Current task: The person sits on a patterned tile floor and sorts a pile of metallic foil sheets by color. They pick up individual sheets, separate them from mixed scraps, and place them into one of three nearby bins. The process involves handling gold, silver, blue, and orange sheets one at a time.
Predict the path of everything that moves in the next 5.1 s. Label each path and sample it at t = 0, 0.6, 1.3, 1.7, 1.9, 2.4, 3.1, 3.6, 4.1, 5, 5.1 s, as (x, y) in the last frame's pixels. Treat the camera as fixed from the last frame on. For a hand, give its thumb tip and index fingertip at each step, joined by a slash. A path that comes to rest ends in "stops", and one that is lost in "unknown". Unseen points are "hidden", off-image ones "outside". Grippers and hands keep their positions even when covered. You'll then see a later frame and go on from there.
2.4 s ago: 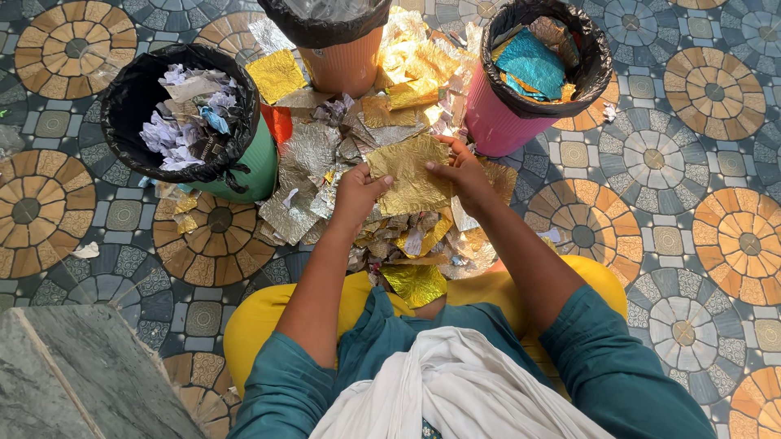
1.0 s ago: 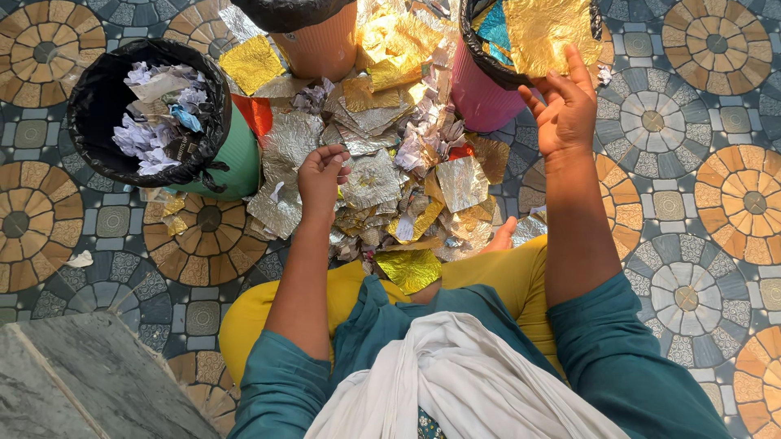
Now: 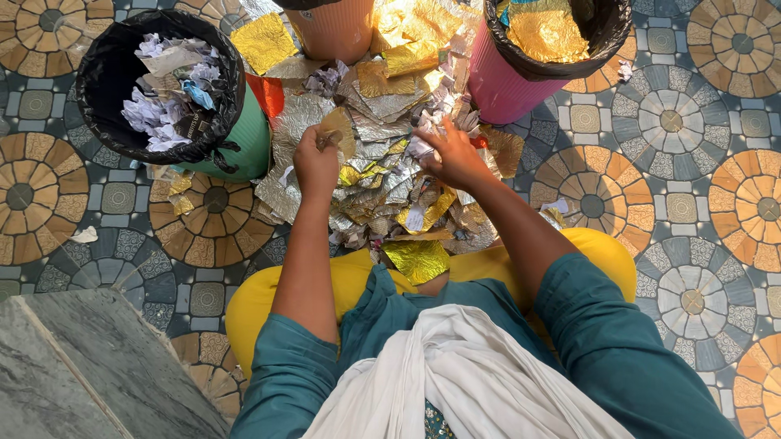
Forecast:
crumpled white paper scrap: (426, 132) (425, 130) (410, 155) (323, 132) (235, 156) (182, 56) stops
yellow-green foil sheet: hidden hidden hidden hidden hidden hidden hidden (416, 131) (421, 153) stops
dark gold foil sheet: hidden hidden hidden hidden hidden hidden hidden hidden (423, 116) (437, 121) (450, 106)
orange foil sheet: hidden hidden hidden hidden hidden hidden hidden (413, 187) (436, 185) stops
round silver foil piece: hidden hidden hidden (375, 180) (375, 180) (375, 180) (380, 182) (382, 154) (381, 173) (337, 153) (337, 153)
bunch of gold foil sheets: hidden hidden hidden hidden hidden hidden (381, 156) (372, 136) (389, 174) (371, 209) (371, 209)
left hand: (333, 139)/(329, 130) (412, 186)/(385, 128) (406, 162)/(418, 137) (336, 124)/(335, 127) (232, 138)/(251, 141) (292, 115)/(236, 81) (349, 165)/(348, 138) (353, 143)/(357, 137) (374, 152)/(341, 112) (394, 202)/(376, 158) (394, 186)/(370, 150)
right hand: (423, 165)/(416, 135) (442, 144)/(434, 140) (427, 144)/(420, 143) (440, 140)/(438, 144) (439, 142)/(434, 146) (453, 129)/(455, 120) (453, 117)/(464, 96) (422, 147)/(426, 128) (444, 129)/(452, 145) (471, 124)/(477, 116) (484, 114)/(479, 109)

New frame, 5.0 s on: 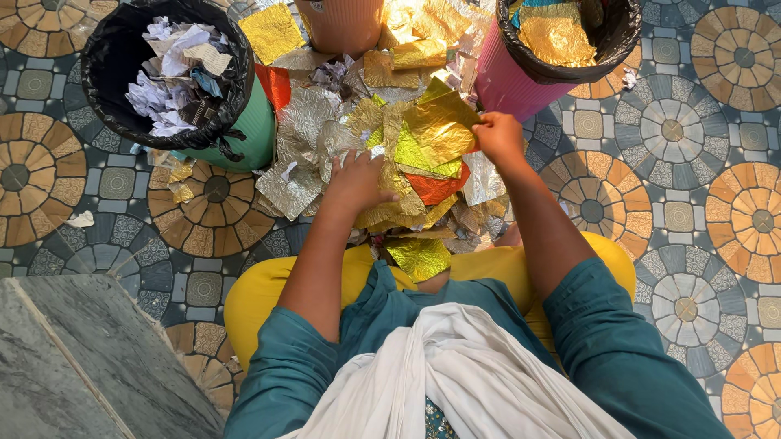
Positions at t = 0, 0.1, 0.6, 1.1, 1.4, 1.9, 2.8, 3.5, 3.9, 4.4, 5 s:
yellow-green foil sheet: (423, 151) (423, 151) (421, 138) (409, 157) (411, 137) (433, 143) (456, 114) (411, 183) (406, 188) (425, 144) (566, 32)
dark gold foil sheet: (442, 119) (456, 105) (448, 165) (443, 171) (424, 181) (403, 184) (400, 185) (385, 203) hidden hidden hidden
left hand: (396, 200)/(379, 155) (397, 184)/(374, 147) (398, 148)/(397, 139) (378, 161)/(378, 157) (385, 162)/(386, 161) (380, 166)/(378, 160) (377, 165)/(375, 159) (388, 155)/(379, 170) (389, 167)/(389, 159) (375, 138)/(379, 136) (375, 142)/(378, 141)
right hand: (476, 124)/(482, 116) (490, 115)/(485, 109) (459, 139)/(452, 128) (465, 148)/(460, 130) (444, 155)/(439, 143) (459, 130)/(462, 120) (489, 112)/(490, 104) (431, 158)/(424, 148) (427, 154)/(429, 127) (454, 131)/(452, 120) (606, 61)/(626, 47)

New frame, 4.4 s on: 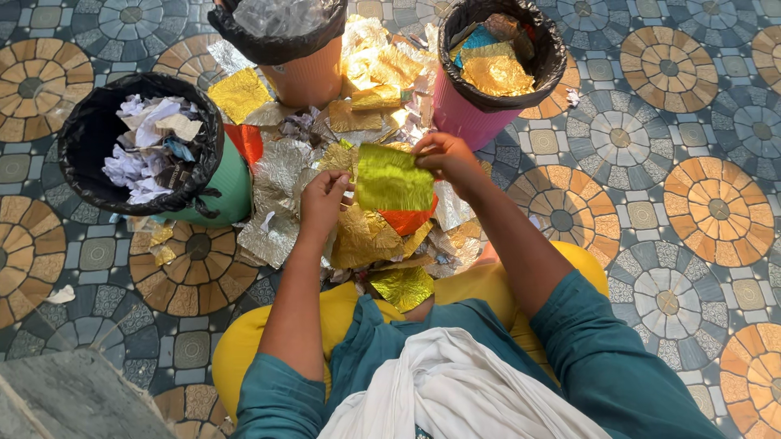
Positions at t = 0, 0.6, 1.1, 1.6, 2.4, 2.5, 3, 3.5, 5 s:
yellow-green foil sheet: (393, 178) (502, 66) (494, 60) stops
orange foil sheet: (409, 217) (409, 217) (409, 217) (409, 217) (409, 217) (409, 217) (409, 217) (387, 222) (367, 176)
bunch of gold foil sheets: (366, 234) (366, 234) (366, 234) (366, 234) (366, 234) (366, 234) (366, 234) (347, 200) (369, 231)
left hand: (345, 178)/(349, 176) (346, 181)/(349, 180) (355, 188)/(352, 183) (365, 202)/(359, 195) (381, 196)/(349, 172) (383, 199)/(354, 176) (360, 191)/(354, 184) (312, 176)/(297, 165) (348, 201)/(354, 171)
right hand: (418, 163)/(415, 153) (541, 86)/(558, 72) (475, 115)/(475, 106) (417, 172)/(417, 161) (418, 176)/(419, 154) (419, 180)/(418, 157) (429, 169)/(426, 152) (399, 211)/(396, 165) (428, 163)/(419, 150)

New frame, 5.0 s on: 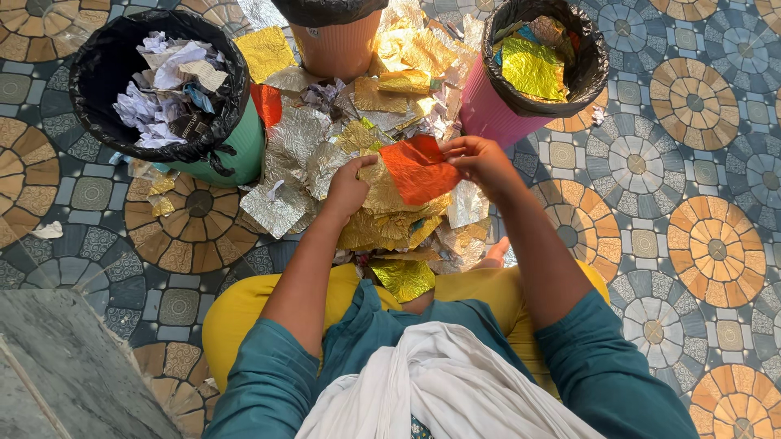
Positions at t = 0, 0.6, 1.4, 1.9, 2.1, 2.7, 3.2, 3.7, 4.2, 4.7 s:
orange foil sheet: (419, 168) (392, 181) (370, 176) (365, 172) (360, 166) (361, 166) (362, 167) (396, 176) (383, 194) (383, 212)
pale gold foil sheet: hidden hidden (410, 182) (413, 176) (412, 180) (411, 179) (414, 179) (480, 167) (411, 197) (400, 191)
left hand: (364, 189)/(375, 159) (379, 181)/(366, 159) (345, 180)/(354, 149) (342, 178)/(347, 145) (337, 174)/(339, 140) (338, 172)/(342, 140) (340, 171)/(347, 143) (372, 183)/(382, 154) (379, 174)/(383, 167) (384, 189)/(374, 163)
right hand: (453, 165)/(445, 151) (418, 185)/(418, 164) (419, 179)/(432, 168) (437, 170)/(438, 167) (440, 173)/(439, 164) (431, 165)/(443, 151) (444, 159)/(448, 160) (492, 138)/(484, 137) (432, 178)/(422, 167) (417, 182)/(421, 161)

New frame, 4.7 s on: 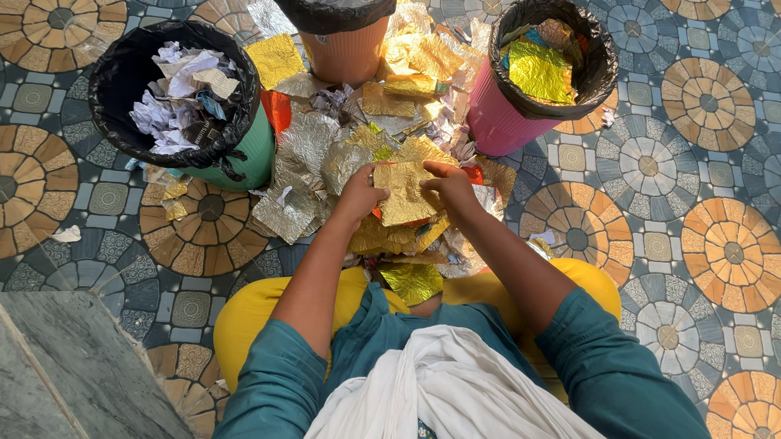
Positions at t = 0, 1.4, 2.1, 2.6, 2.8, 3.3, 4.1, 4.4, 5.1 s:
orange foil sheet: (388, 213) (387, 159) (538, 79) (538, 92) (538, 92) hidden hidden hidden hidden
pale gold foil sheet: (405, 193) (407, 170) (548, 62) (540, 78) stops
bunch of gold foil sheets: (390, 234) (390, 234) (390, 234) (390, 234) (390, 234) (385, 193) (364, 174) (354, 175) (356, 174)
light gold foil square: (421, 151) (421, 151) (421, 151) (422, 169) (411, 173) (397, 162) hidden hidden hidden
copper-gold foil sheet: hidden hidden hidden hidden hidden (444, 184) (443, 178) (446, 166) (463, 246)
left hand: (389, 191)/(380, 165) (395, 193)/(378, 138) (377, 179)/(363, 151) (373, 177)/(374, 162) (380, 180)/(372, 160) (416, 211)/(407, 161) (377, 206)/(387, 174) (368, 203)/(368, 178) (366, 207)/(363, 194)
right hand: (422, 183)/(426, 162) (424, 186)/(418, 164) (533, 111)/(560, 77) (447, 161)/(454, 142) (426, 187)/(434, 152) (459, 164)/(456, 149) (463, 175)/(455, 161) (480, 147)/(469, 144) (432, 178)/(445, 180)

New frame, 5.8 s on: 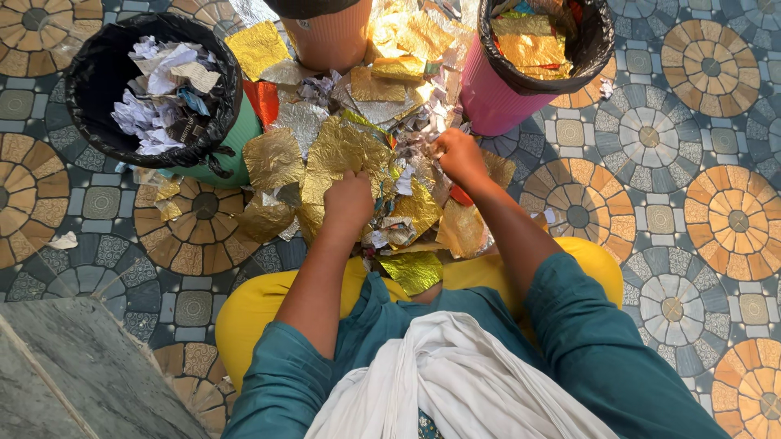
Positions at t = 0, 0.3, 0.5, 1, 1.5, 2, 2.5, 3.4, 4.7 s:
bunch of gold foil sheets: (344, 161) (321, 177) stops
handful of crumpled paper scraps: (430, 149) (423, 142) (395, 166) (377, 181) (372, 170) (393, 163) (368, 179) (364, 168) (199, 108)
left hand: (367, 199)/(359, 180) (383, 154)/(380, 140) (361, 144)/(397, 141) (359, 149)/(371, 141) (349, 142)/(367, 140) (382, 150)/(406, 149) (332, 149)/(355, 162) (339, 138)/(362, 156) (222, 116)/(193, 111)
right hand: (438, 152)/(435, 145) (426, 159)/(422, 144) (401, 178)/(395, 165) (390, 197)/(376, 179) (376, 199)/(370, 182) (388, 179)/(388, 164) (420, 169)/(397, 149) (381, 200)/(370, 183) (445, 120)/(449, 128)

